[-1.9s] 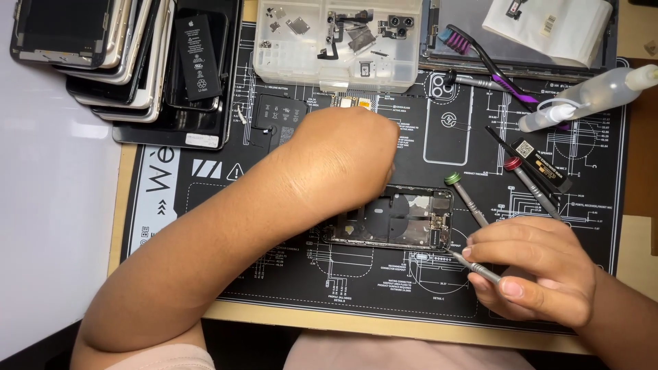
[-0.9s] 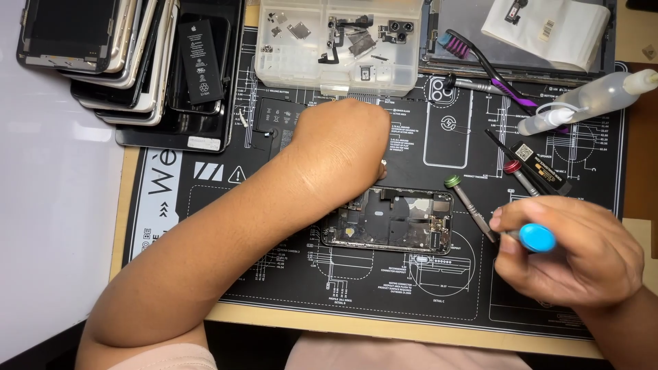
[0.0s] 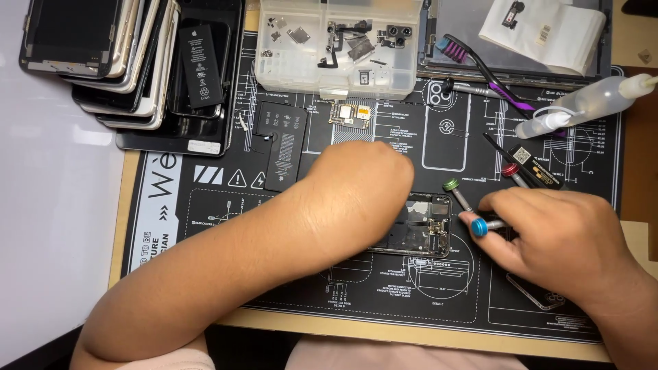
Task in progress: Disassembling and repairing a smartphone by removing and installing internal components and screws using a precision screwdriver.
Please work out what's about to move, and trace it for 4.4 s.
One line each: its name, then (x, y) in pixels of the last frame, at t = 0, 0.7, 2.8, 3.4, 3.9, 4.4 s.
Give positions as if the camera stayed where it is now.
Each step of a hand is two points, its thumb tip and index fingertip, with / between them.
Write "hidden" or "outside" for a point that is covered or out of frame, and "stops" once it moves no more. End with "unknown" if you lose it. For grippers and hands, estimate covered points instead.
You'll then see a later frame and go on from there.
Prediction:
blue-capped precision screwdriver: (500, 224) (511, 207) hidden (528, 205) (523, 206) (525, 193)
open smartphone chassis: (409, 225) (437, 233) (424, 245) (406, 242) stops
green-capped precision screwdriver: (465, 205) (486, 184) (498, 214) (498, 214) (498, 214) (481, 206)
small metal bracket: hidden (362, 163) hidden hidden hidden (431, 191)
left hand: (368, 195)/(380, 205) (418, 270)/(423, 198) (392, 180)/(394, 172) (335, 163)/(356, 165) (372, 160)/(366, 158) (433, 180)/(435, 184)
right hand: (470, 218)/(494, 214) (496, 202)/(510, 205) (567, 294)/(615, 299) (520, 208)/(521, 189) (512, 200)/(518, 188) (478, 223)/(490, 212)

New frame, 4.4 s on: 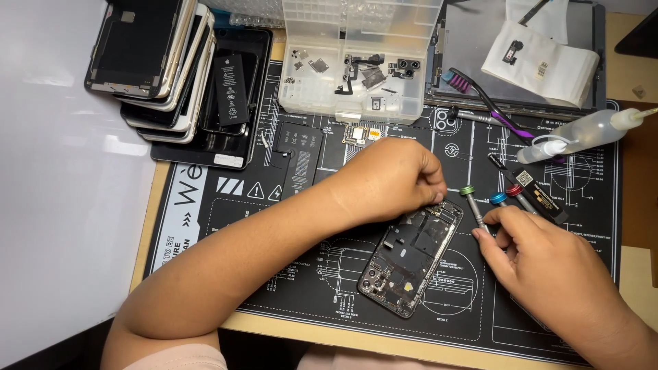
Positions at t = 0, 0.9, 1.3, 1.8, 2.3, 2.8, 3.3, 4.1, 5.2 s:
blue-capped precision screwdriver: (505, 203) (505, 203) (505, 203) (505, 203) (505, 203) (505, 203) (515, 202) (429, 122) (438, 121)
left hand: (438, 197)/(439, 201) (435, 193)/(438, 202) (424, 193)/(432, 203) (433, 192)/(421, 179) (435, 205)/(425, 184) (438, 204)/(426, 192) stops
right hand: (481, 240)/(493, 231) (480, 238)/(491, 227) (480, 238)/(491, 225) (480, 238)/(492, 223) (481, 237)/(490, 220) (536, 217)/(542, 215) (519, 224)/(529, 219) (430, 123)/(427, 113) (439, 120)/(435, 109)

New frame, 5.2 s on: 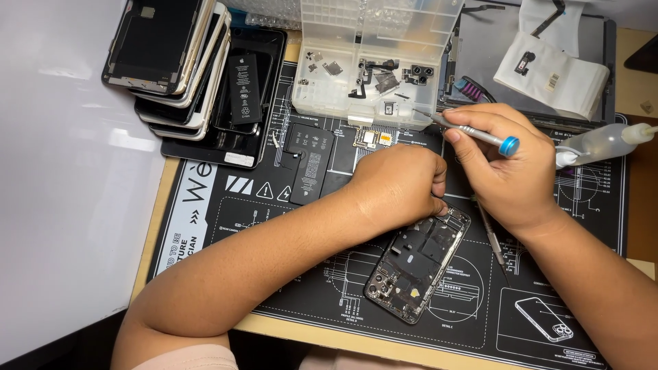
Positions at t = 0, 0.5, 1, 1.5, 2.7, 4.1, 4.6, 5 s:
blue-capped precision screwdriver: (473, 132) (525, 169) (512, 170) (521, 173) (527, 179) (521, 164) stops
left hand: (444, 211)/(433, 199) (447, 213)/(433, 155) (445, 212)/(445, 160) (444, 213)/(430, 179) (445, 213)/(433, 189) (446, 213)/(441, 190) stops
right hand: (454, 129)/(450, 118) (493, 168)/(493, 160) (484, 170)/(484, 163) (491, 173)/(487, 168) (493, 181)/(493, 174) (500, 173)/(550, 122) (501, 172)/(551, 123) (504, 169)/(557, 123)

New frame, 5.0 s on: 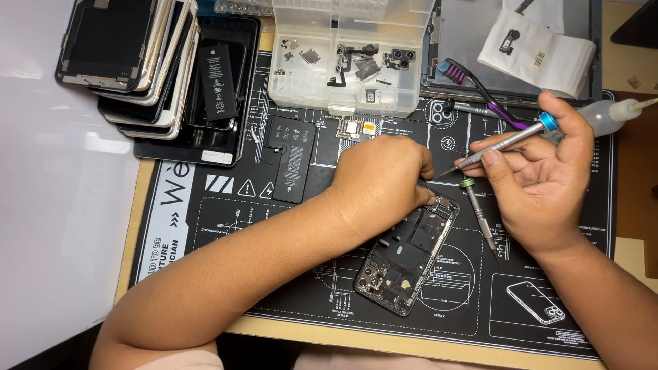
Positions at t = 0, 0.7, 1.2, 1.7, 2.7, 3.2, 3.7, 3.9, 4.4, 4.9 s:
blue-capped precision screwdriver: (498, 147) (501, 145) (493, 148) (494, 145) (487, 217) (480, 212) (476, 212) (472, 216) (466, 213) (459, 215)
left hand: (433, 202)/(426, 178) (431, 201)/(424, 178) (431, 201)/(424, 178) (432, 201)/(424, 178) (433, 199)/(422, 187) stops
right hand: (488, 153)/(541, 103) (491, 155)/(543, 107) (481, 152)/(533, 103) (483, 149)/(534, 101) (474, 220)/(525, 212) (465, 217)/(509, 204) (460, 217)/(502, 203) (458, 221)/(493, 211) (459, 221)/(486, 207) (451, 221)/(479, 211)

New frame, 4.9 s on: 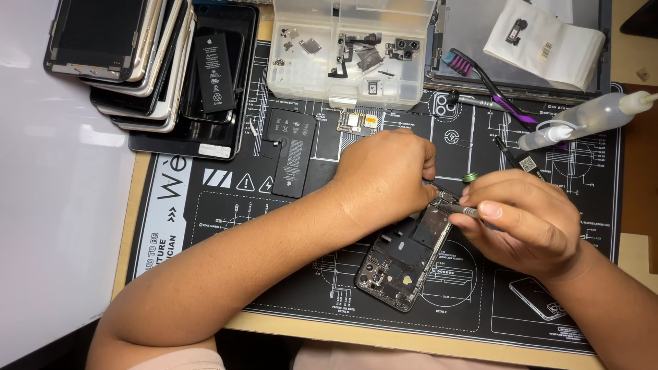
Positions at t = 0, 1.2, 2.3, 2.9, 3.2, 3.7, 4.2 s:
blue-capped precision screwdriver: (465, 211) (476, 206) (497, 143) (503, 144) stops
left hand: (429, 191)/(424, 182) (417, 179)/(424, 189) (400, 168)/(413, 181) (412, 166)/(413, 171) (420, 168)/(419, 175) (422, 166)/(426, 174) (426, 169)/(424, 176)
right hand: (456, 217)/(487, 207) (468, 213)/(496, 199) (489, 152)/(538, 119) (496, 150)/(553, 114) stops

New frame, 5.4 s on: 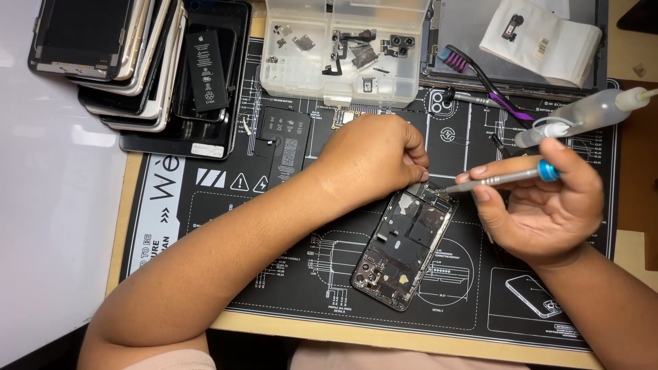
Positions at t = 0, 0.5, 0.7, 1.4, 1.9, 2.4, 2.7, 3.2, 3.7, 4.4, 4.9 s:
blue-capped precision screwdriver: (496, 180) (482, 180) (481, 179) (469, 199) (456, 201) (461, 193) (462, 187) (465, 190) (463, 189) (452, 200) (454, 199)
left hand: (423, 174)/(421, 175) (420, 175)/(421, 177) (420, 175)/(420, 177) (417, 174)/(417, 178) (416, 173)/(417, 179) (417, 173)/(416, 179) (416, 174)/(417, 178) (409, 169)/(416, 179) (414, 173)/(416, 179) stops
right hand: (481, 189)/(552, 142) (469, 191)/(517, 145) (468, 190)/(516, 145) (455, 202)/(498, 181) (443, 205)/(480, 191) (436, 200)/(489, 171) (437, 200)/(496, 159) (440, 199)/(493, 168) (437, 201)/(492, 169) (439, 204)/(468, 193) (445, 204)/(476, 187)

